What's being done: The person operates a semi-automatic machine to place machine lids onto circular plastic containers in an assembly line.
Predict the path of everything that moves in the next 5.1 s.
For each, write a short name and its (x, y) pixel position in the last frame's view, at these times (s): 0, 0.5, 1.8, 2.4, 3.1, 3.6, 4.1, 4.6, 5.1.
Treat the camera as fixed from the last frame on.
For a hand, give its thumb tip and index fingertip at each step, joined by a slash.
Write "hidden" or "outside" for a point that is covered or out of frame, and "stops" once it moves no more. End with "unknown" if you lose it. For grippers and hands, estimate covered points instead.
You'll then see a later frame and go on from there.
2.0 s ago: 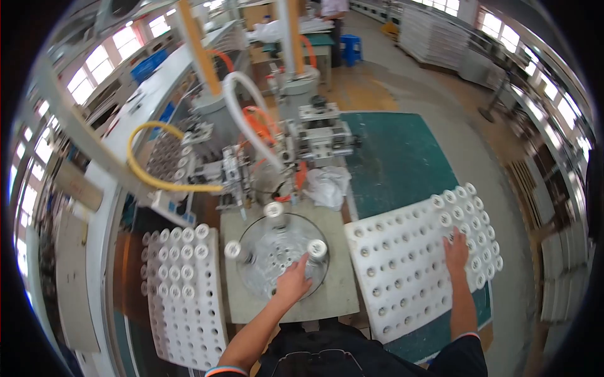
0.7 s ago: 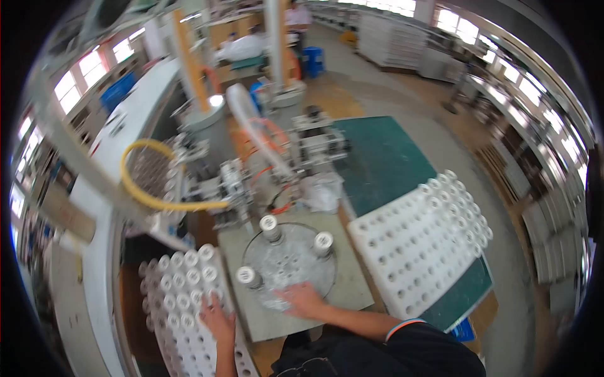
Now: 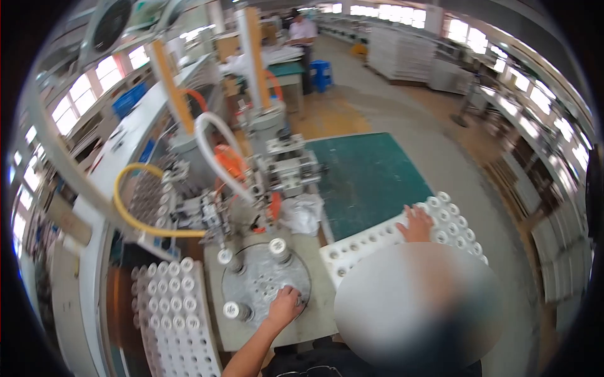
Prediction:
white round plastic container: (293, 297) (281, 296) hidden hidden hidden hidden hidden hidden hidden
white round plastic container: (225, 255) (225, 255) (225, 255) (225, 255) (302, 304) hidden hidden hidden hidden
white round plastic container: (231, 309) (231, 309) (231, 309) (231, 309) (231, 309) (292, 296) (201, 346) (140, 343) hidden
white round plastic container: hidden (410, 215) (274, 248) stops
white round plastic container: hidden hidden (270, 334) (224, 310) (220, 259) stops
white round plastic container: hidden hidden hidden hidden hidden hidden (262, 300) (225, 256) (225, 256)
white round plastic container: hidden hidden hidden hidden hidden hidden hidden (264, 325) (229, 306)
left hand: (299, 307)/(299, 297) (298, 303)/(295, 294) (143, 347)/(129, 338) (153, 351)/(137, 340) (299, 310)/(297, 295) (291, 310)/(288, 286) (231, 349)/(216, 332) (154, 346)/(138, 335) (165, 359)/(145, 345)
right hand: (398, 226)/(408, 207) (404, 219)/(408, 206) (251, 324)/(250, 307) (222, 314)/(213, 303) (431, 268)/(440, 259) (455, 269)/(464, 257) (251, 313)/(249, 295) (241, 320)/(241, 300) (222, 313)/(216, 301)

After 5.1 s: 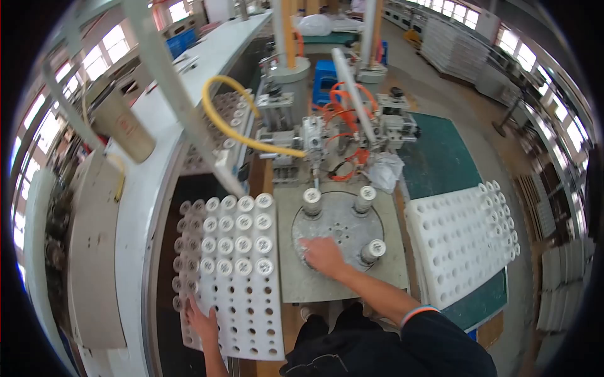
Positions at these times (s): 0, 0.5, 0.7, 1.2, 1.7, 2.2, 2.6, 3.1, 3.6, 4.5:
white round plastic container: (367, 193) (367, 193) (367, 193) (379, 243) (317, 292) (207, 291) (207, 287) hidden hidden hidden
white round plastic container: (312, 196) (312, 196) (312, 196) (312, 196) (312, 196) (312, 196) (312, 196) (312, 196) (365, 255) hidden
white round plastic container: (307, 251) (313, 196) (313, 196) (313, 196) (313, 196) (313, 196) (313, 196) (313, 196) (313, 196) (234, 300)
white round plastic container: hidden hidden hidden (495, 213) (329, 250) (376, 248) stops
white round plastic container: hidden hidden hidden hidden hidden (357, 272) (363, 240) (368, 194) stops
left hand: (213, 312)/(191, 294) (354, 264)/(348, 244) (386, 257)/(386, 235) (380, 254)/(379, 233) (322, 303)/(310, 281) (218, 299)/(198, 282) (226, 316)/(202, 295) (343, 268)/(336, 254) (387, 253)/(384, 245) (249, 307)/(228, 292)
right hand: (307, 256)/(303, 242) (383, 237)/(386, 220) (476, 215)/(480, 208) (491, 213)/(498, 207) (332, 260)/(330, 238) (344, 266)/(348, 245) (327, 257)/(325, 239) (355, 243)/(357, 220) (480, 192)/(489, 185) (317, 267)/(314, 244)

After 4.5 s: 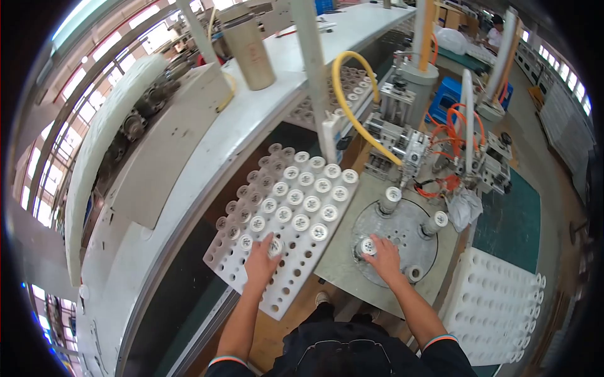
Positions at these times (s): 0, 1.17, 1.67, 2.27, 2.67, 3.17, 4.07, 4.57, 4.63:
white round plastic container: (441, 219) (441, 219) (441, 219) (441, 219) (441, 219) (427, 276) (292, 243) stops
white round plastic container: (368, 246) (394, 194) stops
white round plastic container: hidden hidden hidden hidden hidden (518, 344) (373, 247) (430, 269) (430, 269)

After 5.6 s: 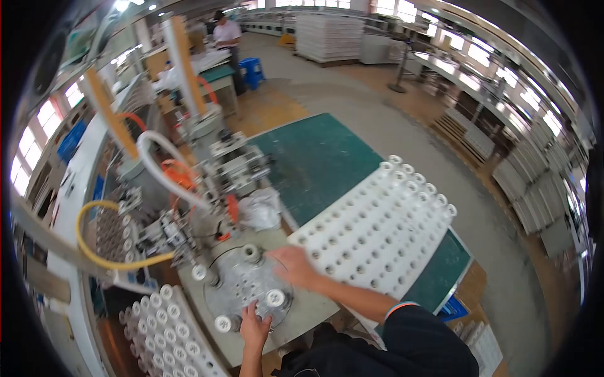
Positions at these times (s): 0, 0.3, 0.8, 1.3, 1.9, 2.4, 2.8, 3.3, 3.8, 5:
white round plastic container: (275, 298) (276, 300) (224, 323) outside (200, 370) outside hidden hidden hidden hidden
white round plastic container: (199, 272) (199, 272) (199, 272) (199, 272) (199, 272) (199, 272) (199, 272) (199, 272) (272, 305) outside
white round plastic container: hidden (411, 187) (398, 183) (228, 320) (198, 277) stops
white round plastic container: hidden hidden hidden hidden (260, 323) (254, 328) (236, 341) (312, 289) hidden hidden
white round plastic container: hidden hidden hidden hidden hidden hidden hidden hidden (396, 168) (238, 319)
left hand: (269, 318)/(258, 306) (283, 312)/(272, 294) (235, 331)/(215, 321) outside (223, 376)/(197, 364) (230, 369)/(218, 363) (287, 301)/(271, 284) (276, 307)/(264, 291) (281, 307)/(271, 287) outside
right hand: (280, 269)/(272, 253) (404, 190)/(414, 178) (393, 187)/(399, 173) (230, 331)/(213, 318) (247, 321)/(234, 305) (212, 339)/(193, 326) outside (524, 298)/(524, 281) (391, 173)/(396, 158) (242, 325)/(233, 305)

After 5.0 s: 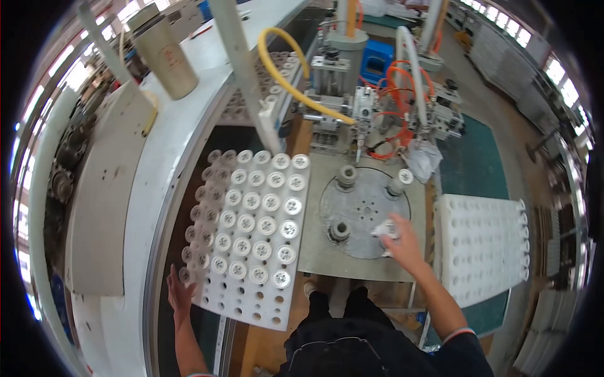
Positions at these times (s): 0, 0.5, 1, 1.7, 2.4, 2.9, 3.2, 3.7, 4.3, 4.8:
white round plastic container: (408, 175) (408, 175) (359, 237) hidden hidden hidden hidden hidden hidden hidden
white round plastic container: (406, 176) (406, 176) (406, 176) (406, 176) (345, 233) (337, 251) (278, 291) (201, 282) hidden hidden
white round plastic container: (387, 229) (346, 225) (313, 172) (313, 172) (313, 172) (313, 172) (313, 172) (313, 172) (313, 172) (400, 241)
white round plastic container: hidden hidden (404, 252) (370, 169) stops
white round plastic container: hidden hidden hidden hidden (522, 261) (492, 235) (345, 223) (346, 168) stops
white round plastic container: hidden hidden hidden hidden hidden hidden hidden (325, 286) (345, 250) (374, 191)
left hand: (195, 286)/(175, 266) (204, 276)/(189, 262) (370, 244)/(370, 224) (357, 245)/(359, 227) (353, 242)/(350, 223) (347, 258)/(330, 239) (291, 298)/(268, 283) (212, 293)/(193, 274) (229, 293)/(222, 279) (399, 250)/(407, 227)
right hand: (385, 238)/(392, 215) (347, 240)/(352, 214) (406, 236)/(413, 219) (375, 226)/(377, 204) (521, 262)/(530, 258) (493, 241)/(504, 231) (351, 235)/(351, 213) (368, 247)/(375, 225) (328, 229)/(323, 209) (498, 225)/(505, 218)

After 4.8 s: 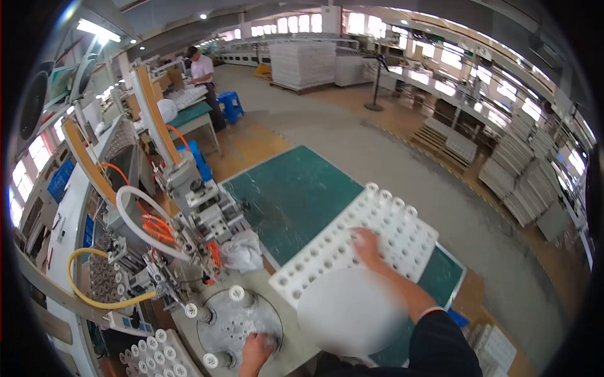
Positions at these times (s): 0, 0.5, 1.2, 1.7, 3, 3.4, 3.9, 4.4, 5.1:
white round plastic container: (237, 293) (237, 293) outside outside hidden hidden hidden hidden hidden
white round plastic container: (192, 310) (192, 310) (192, 310) (192, 310) (198, 365) hidden hidden hidden hidden
white round plastic container: (210, 360) (210, 360) (210, 360) (210, 360) (210, 360) (265, 336) (247, 349) (230, 361) outside
white round plastic container: hidden (398, 203) (354, 256) (235, 369) (182, 324) stops
white round plastic container: hidden hidden hidden hidden (221, 366) (176, 331) stops
white round plastic container: hidden hidden hidden hidden (362, 196) (362, 192) (363, 188) (364, 186) (212, 368)
left hand: (272, 349)/(262, 329) (270, 347)/(262, 328) outside outside (201, 368)/(193, 359) (268, 346)/(257, 325) (269, 343)/(259, 328) (236, 368)/(220, 358) outside
right hand: (350, 245)/(350, 233) (392, 212)/(400, 198) (352, 251)/(359, 239) (243, 374)/(227, 358) (236, 374)/(216, 362) (347, 232)/(348, 218) (310, 220)/(315, 209) (353, 190)/(354, 180) (226, 368)/(207, 357)

